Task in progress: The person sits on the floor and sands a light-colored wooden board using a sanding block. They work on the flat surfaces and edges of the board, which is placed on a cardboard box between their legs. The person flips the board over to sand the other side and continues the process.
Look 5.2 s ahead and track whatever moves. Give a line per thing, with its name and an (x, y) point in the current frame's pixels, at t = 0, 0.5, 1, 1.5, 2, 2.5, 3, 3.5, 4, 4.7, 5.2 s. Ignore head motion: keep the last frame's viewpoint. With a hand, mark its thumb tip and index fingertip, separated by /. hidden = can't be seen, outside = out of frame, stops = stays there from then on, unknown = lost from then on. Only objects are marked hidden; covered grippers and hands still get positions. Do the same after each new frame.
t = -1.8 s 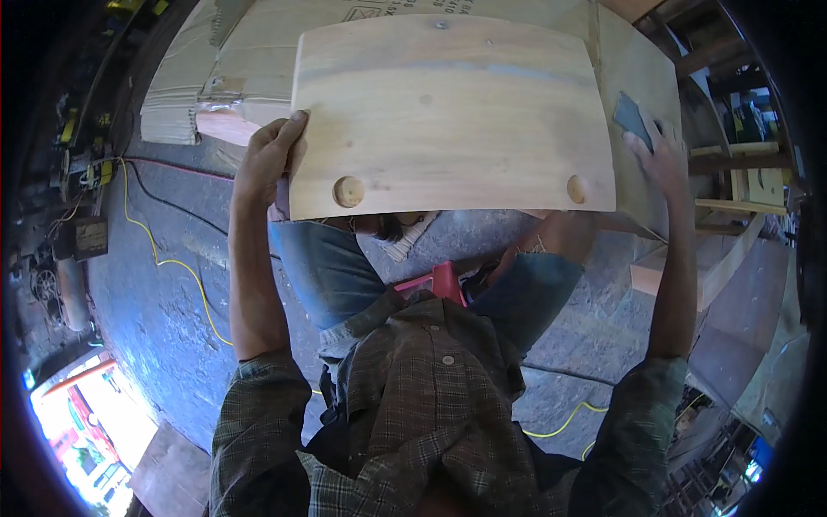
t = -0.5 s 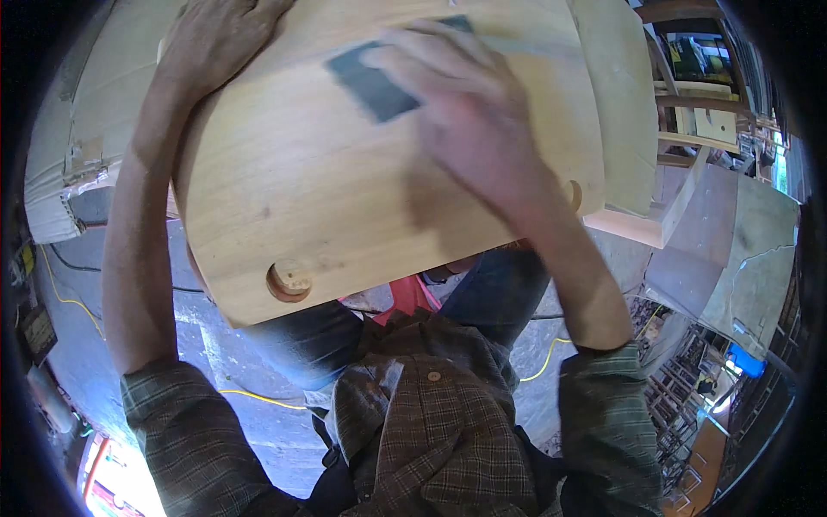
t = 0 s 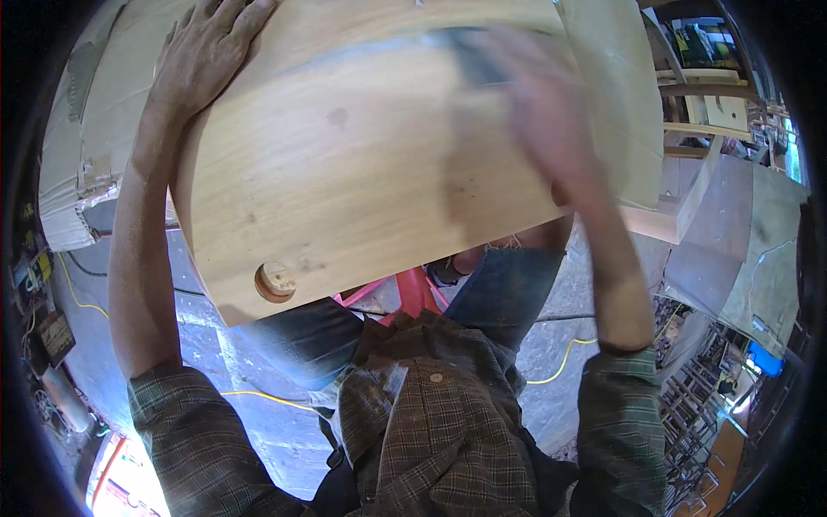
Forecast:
light wooden board with two round recesses: (375, 129) (377, 129) (393, 125) (377, 121) (370, 125) (369, 135) (323, 136) (309, 87) (305, 34) (331, 68) (335, 50)
dark gray sanding block: (498, 54) (516, 50) (458, 58) (490, 52) (457, 38) (614, 178) (557, 243) (590, 258) (423, 111) outside outside
left hand: (270, 5)/outside (264, 12)/outside outside outside outside (199, 339)/(143, 321) (265, 257)/(268, 213) (161, 130)/(172, 112) (261, 2)/outside outside (267, 1)/outside
right hand: (509, 79)/(468, 38) (521, 76)/(491, 36) (471, 87)/(427, 46) (501, 87)/(469, 41) (474, 66)/(455, 30) (631, 162)/(618, 144) (567, 230)/(557, 201) (607, 255)/(621, 185) (415, 97)/(409, 76) (377, 22)/outside outside

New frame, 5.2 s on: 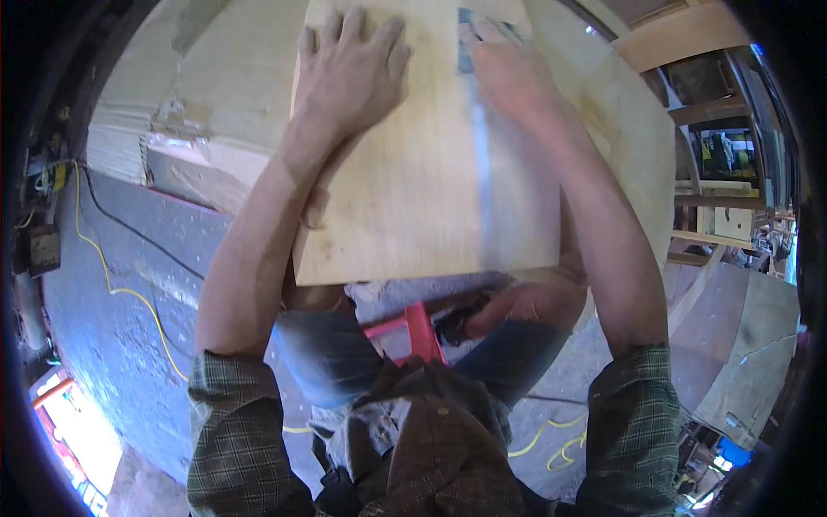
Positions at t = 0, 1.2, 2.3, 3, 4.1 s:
light wooden board with two round recesses: (426, 116) (430, 141) (425, 108) (423, 119) (415, 132)
dark gray sanding block: (485, 45) hidden (474, 62) (486, 74) (490, 240)
left hand: (395, 55)/(394, 22) (405, 52)/(398, 23) (400, 49)/(393, 25) (394, 52)/(382, 17) (387, 53)/(377, 21)
right hand: (479, 77)/(464, 39) (480, 37)/(484, 37) (473, 92)/(460, 71) (473, 106)/(469, 73) (462, 285)/(463, 227)

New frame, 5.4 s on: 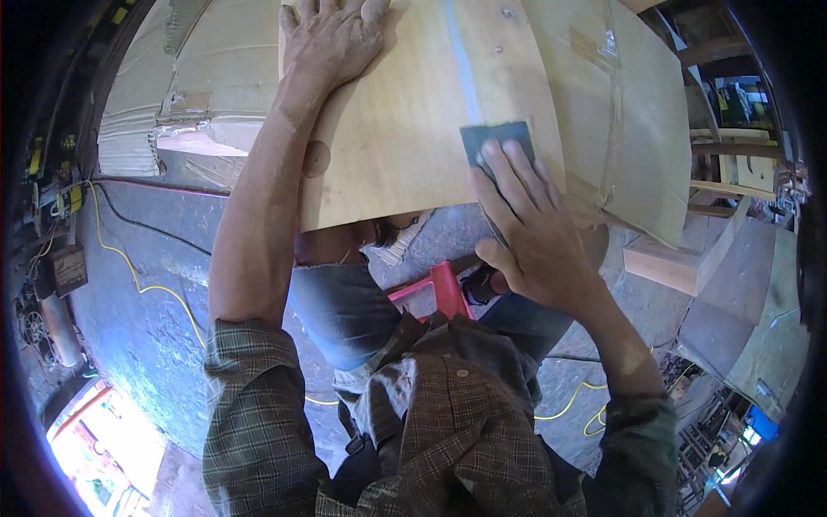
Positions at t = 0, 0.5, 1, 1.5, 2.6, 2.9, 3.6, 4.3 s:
light wooden board with two round recesses: (420, 75) (414, 54) (420, 71) (426, 94) (420, 53) stops
dark gray sanding block: (501, 171) (476, 72) hidden hidden (659, 196) (651, 157) stops
left hand: (391, 10)/outside (382, 7)/outside (383, 11)/outside (394, 16)/outside (535, 284)/(531, 239) (467, 127)/(468, 73) (497, 146)/(488, 86) (488, 80)/(478, 34)
right hand: (476, 221)/(475, 153) (446, 126)/(451, 65) outside (452, 57)/(455, 13) (698, 230)/(685, 202) (689, 180)/(667, 159) (685, 182)/(661, 170) (683, 179)/(656, 169)

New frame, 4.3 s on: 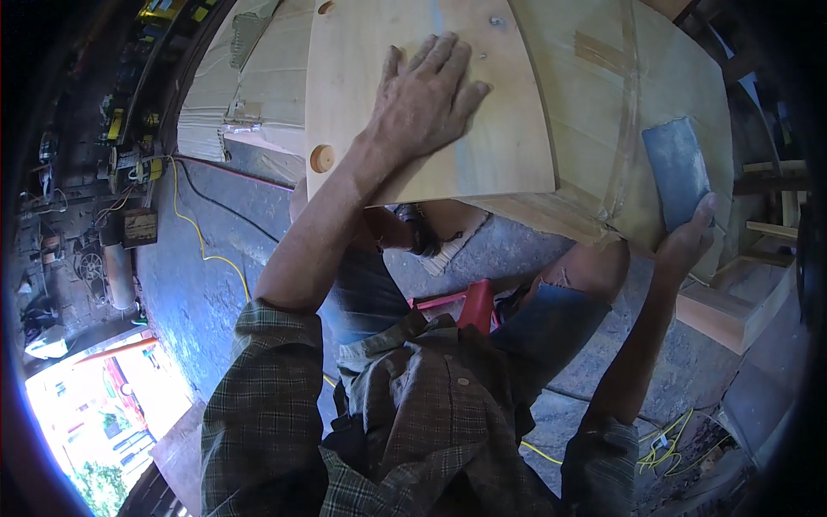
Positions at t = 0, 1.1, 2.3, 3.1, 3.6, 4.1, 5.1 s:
left hand: (479, 93)/(467, 51) (567, 181)/(558, 111) outside (509, 117)/(491, 61) (522, 142)/(510, 81) (535, 175)/(528, 108) (553, 213)/(564, 144)

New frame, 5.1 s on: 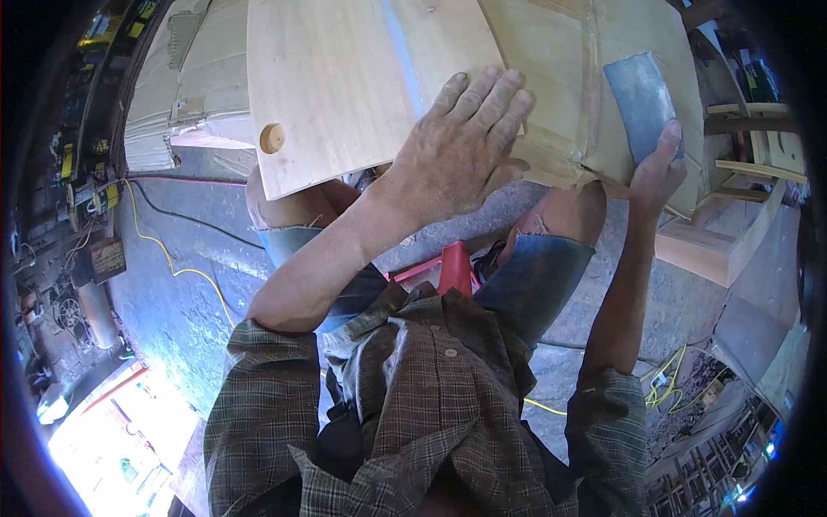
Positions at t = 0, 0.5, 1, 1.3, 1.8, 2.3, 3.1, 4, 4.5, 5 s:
light wooden board with two round recesses: (368, 58) (368, 58) (368, 58) (368, 58) (368, 58) (368, 58) (368, 58) (353, 31) (510, 27) (636, 68)
dark gray sanding block: (642, 106) (645, 111) (646, 110) (645, 110) (647, 111) (648, 110) (572, 66) (555, 79) stops
left hand: (523, 159)/(526, 88) (425, 122)/(405, 59) (455, 134)/(444, 69) (442, 163)/(431, 91) (419, 147)/(407, 83) (435, 138)/(427, 70) (246, 155)/(253, 162) (255, 134)/(274, 121) (347, 133)/(366, 93) (572, 68)/(564, 80)
right hand: (673, 122)/(655, 119) (675, 129)/(659, 125) (674, 125)/(657, 125) (674, 125)/(657, 125) (676, 126)/(660, 126) (677, 125)/(660, 127) (566, 91)/(578, 57) (491, 94)/(517, 110) (667, 176)/(640, 160) (701, 162)/(687, 165)

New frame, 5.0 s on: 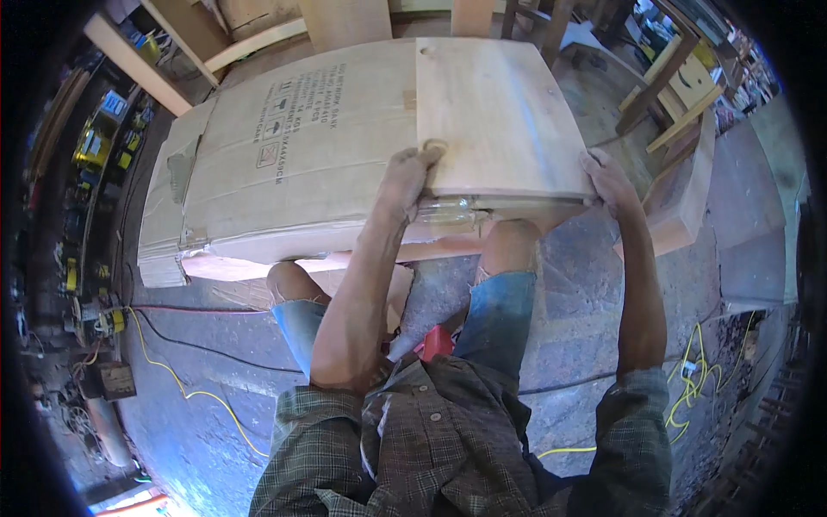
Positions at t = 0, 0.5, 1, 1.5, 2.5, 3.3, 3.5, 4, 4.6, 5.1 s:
light wooden board with two round recesses: (498, 114) (498, 113) (491, 126) (493, 104) (483, 112) (489, 96) stops
dark gray sanding block: (432, 156) (432, 156) (432, 156) (428, 161) (373, 167) (362, 171) (244, 226) (106, 382) (169, 471) (158, 466)
left hand: (442, 142)/(445, 153) (414, 148)/(403, 125) (423, 157)/(417, 129) (425, 152)/(420, 144) (361, 205)/(333, 177) (348, 188)/(326, 189) (236, 242)/(235, 240) (99, 384)/(100, 378) (157, 457)/(161, 450) (151, 456)/(149, 452)
right hand: (584, 150)/(578, 161) (553, 173)/(558, 145) (519, 116)/(520, 97) (490, 120)/(490, 98) (403, 180)/(433, 141) (427, 192)/(437, 153) (446, 200)/(453, 170) (305, 227)/(327, 223) (243, 204)/(263, 197) (114, 297)/(127, 292)

